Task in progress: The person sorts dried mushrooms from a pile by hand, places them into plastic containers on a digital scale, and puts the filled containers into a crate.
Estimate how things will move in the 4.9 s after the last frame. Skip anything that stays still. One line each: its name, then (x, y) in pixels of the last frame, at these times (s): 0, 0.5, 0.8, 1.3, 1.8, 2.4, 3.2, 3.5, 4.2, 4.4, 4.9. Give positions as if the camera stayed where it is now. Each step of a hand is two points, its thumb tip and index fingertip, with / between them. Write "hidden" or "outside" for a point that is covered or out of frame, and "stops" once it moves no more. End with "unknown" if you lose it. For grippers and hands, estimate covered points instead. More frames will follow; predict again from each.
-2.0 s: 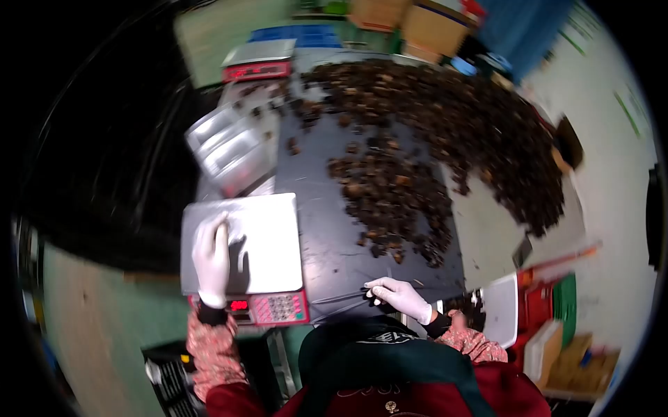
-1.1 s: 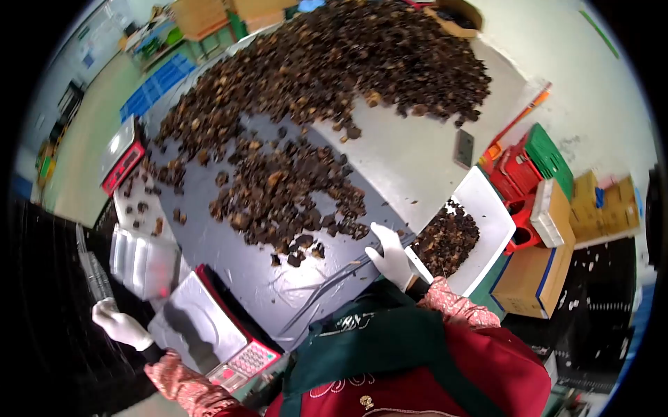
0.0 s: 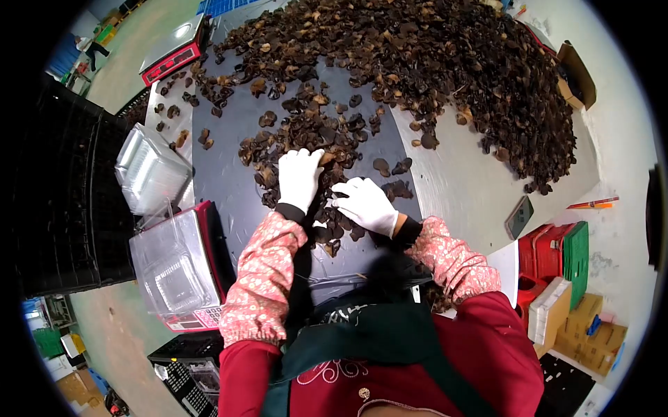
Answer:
small bunch of brown dried mushrooms: (324, 158) (204, 249) (151, 297) (157, 303) (162, 309) (162, 309) hidden hidden hidden hidden hidden
handful of dark dried mushrooms: (339, 188) (367, 187) (263, 235) (165, 289) (170, 289) (170, 289) hidden hidden hidden hidden hidden
handful of dark dried mushrooms: hidden hidden hidden hidden hidden (341, 209) (156, 295) (165, 292) stops
left hand: (319, 169)/(318, 150) (207, 259)/(198, 248) (160, 302)/(150, 289) (167, 307)/(147, 292) (221, 294)/(211, 278) (318, 219)/(313, 213) (156, 302)/(142, 293) (159, 306)/(139, 296) (147, 273)/(131, 263) (153, 237)/(147, 230) (165, 299)/(151, 285)
right hand: (344, 208)/(338, 201) (355, 194)/(357, 172) (267, 223)/(255, 219) (165, 297)/(163, 287) (352, 248)/(378, 209) (350, 214)/(349, 210) (148, 294)/(145, 281) (175, 309)/(144, 282) (207, 273)/(200, 259) (327, 228)/(323, 224) (284, 244)/(288, 206)

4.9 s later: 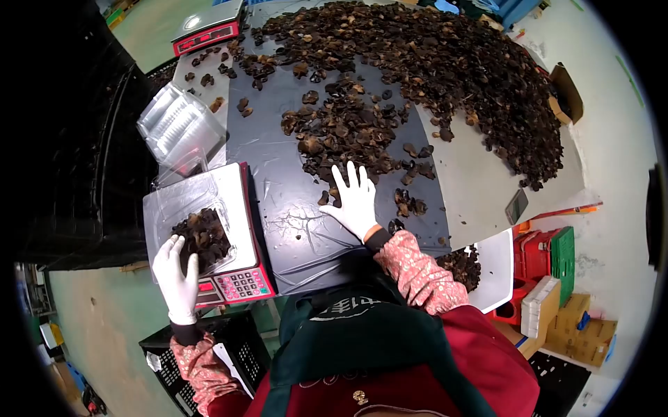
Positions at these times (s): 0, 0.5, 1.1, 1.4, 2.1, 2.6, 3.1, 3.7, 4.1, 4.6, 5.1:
left hand: (188, 256)/(176, 237) (171, 277)/(155, 265) (187, 272)/(162, 253) (176, 271)/(161, 256) (297, 264)/(293, 252) (296, 237)/(296, 236) (295, 235)/(293, 236) (302, 294)/(298, 293) (287, 310)/(285, 310) (397, 261)/(402, 255) (249, 296)/(251, 292)
right hand: (324, 208)/(336, 169) (329, 191)/(327, 186) (183, 226)/(182, 217) (177, 257)/(163, 229) (360, 218)/(363, 198) (355, 202)/(347, 194) (393, 172)/(393, 157) (187, 259)/(178, 241) (160, 244)/(158, 236) (376, 170)/(380, 171) (319, 167)/(315, 156)

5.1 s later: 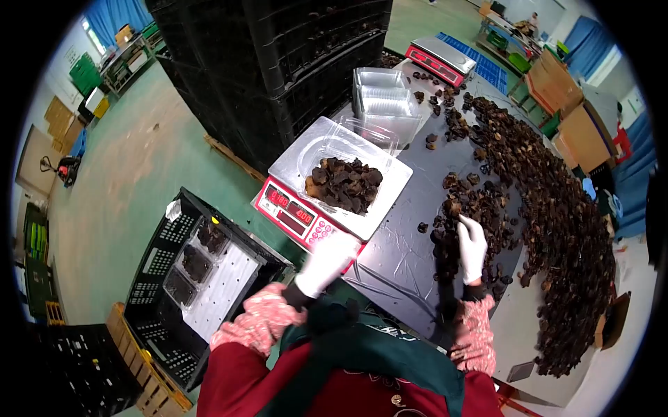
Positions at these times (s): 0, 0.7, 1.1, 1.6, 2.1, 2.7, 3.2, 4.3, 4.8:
clear plastic clamshell container: (352, 169) (340, 179) (341, 184) (225, 211) (171, 325) (143, 276) hidden hidden hidden
clear plastic clamshell container: hidden hidden hidden hidden hidden hidden (385, 100) (341, 177) (340, 178)
left hand: (350, 253)/(354, 253) (287, 179)/(308, 185) (302, 195)/(310, 190) (204, 251)/(213, 233) (162, 328)/(157, 328) (160, 238)/(165, 234) (390, 114)/(388, 109) (326, 218)/(334, 211) (441, 269)/(449, 261)
right hand: (462, 226)/(464, 217) (382, 186)/(388, 189) (381, 211)/(373, 220) (266, 264)/(265, 263) (276, 274)/(273, 273) (292, 265)/(293, 264) (393, 308)/(392, 302) (485, 272)/(488, 266) (480, 378)/(486, 373)

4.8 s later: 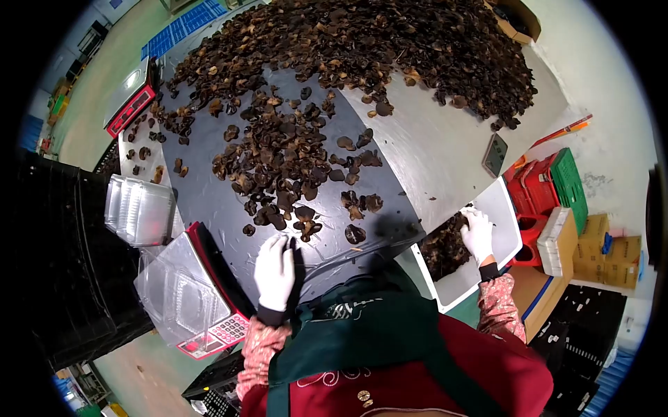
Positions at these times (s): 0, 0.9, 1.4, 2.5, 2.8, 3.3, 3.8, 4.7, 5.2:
small bunch of brown dried mushrooms: hidden (248, 179) (254, 202) (189, 315) (189, 315) hidden hidden hidden hidden
handful of dark dried mushrooms: hidden hidden (312, 168) (329, 172) (344, 162) (169, 309) (185, 307) stops
left hand: (285, 252)/(280, 239) (269, 198)/(248, 177) (269, 218)/(264, 209) (283, 230)/(273, 215) (271, 231)/(265, 228) (174, 334)/(165, 333) (175, 334)/(161, 323) (260, 246)/(257, 241) (263, 244)/(261, 236)
right hand: (463, 224)/(463, 213) (322, 166)/(323, 129) (319, 171)/(317, 168) (332, 181)/(331, 177) (336, 156)/(336, 155) (162, 304)/(161, 300) (207, 297)/(191, 279) (284, 199)/(289, 192) (311, 198)/(307, 199)

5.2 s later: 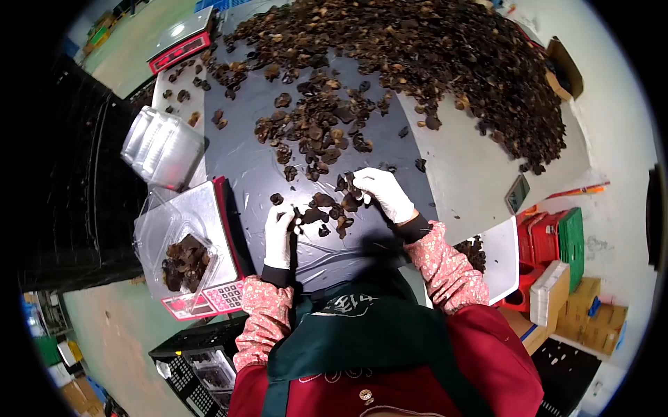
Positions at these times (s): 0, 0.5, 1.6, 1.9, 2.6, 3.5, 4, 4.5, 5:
small bunch of dark dried mushrooms: (296, 219) (317, 217) (292, 230) (285, 227) (187, 257) hidden hidden hidden hidden
small bunch of dark dried mushrooms: hidden hidden (367, 207) (359, 202) (405, 192) (257, 198) (204, 235) (204, 235) hidden
left hand: (290, 216)/(291, 207) (317, 219)/(308, 208) (286, 224)/(289, 206) (276, 220)/(286, 208) (323, 209)/(318, 205) (183, 288)/(147, 271) (134, 361)/(129, 349) (182, 299)/(148, 293) (158, 301)/(135, 299)
right hand: (356, 182)/(351, 183) (445, 252)/(446, 245) (381, 225)/(388, 202) (357, 217)/(355, 198) (400, 178)/(390, 165) (231, 197)/(225, 202) (272, 195)/(270, 195) (183, 216)/(184, 215) (151, 215)/(149, 217)

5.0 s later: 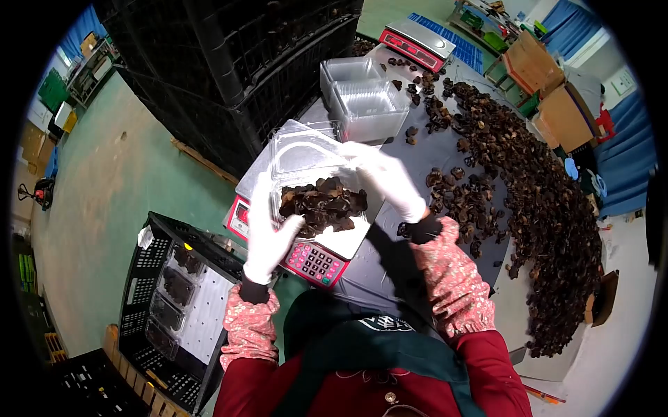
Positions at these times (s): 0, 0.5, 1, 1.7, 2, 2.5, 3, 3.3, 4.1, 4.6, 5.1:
clear plastic clamshell container: (315, 186) (315, 186) (315, 186) (315, 186) (315, 186) (315, 186) (315, 186) (314, 178) (326, 211) stops
left hand: (277, 208)/(250, 177) (194, 187)/(205, 179) (277, 168)/(266, 149) (236, 179)/(238, 169) (245, 178)/(251, 170) (207, 184)/(216, 174) (262, 142)/(257, 148) (274, 148)/(270, 142) (286, 236)/(288, 220) (239, 271)/(246, 260) (303, 276)/(305, 263)
right hand: (382, 157)/(368, 152) (415, 226)/(410, 222) (351, 202)/(350, 192) (410, 225)/(410, 215) (351, 189)/(349, 175) (447, 220)/(436, 218) (435, 270)/(425, 269) (420, 263)/(411, 262) (369, 230)/(361, 240) (408, 258)/(395, 265) (354, 175)/(353, 164)

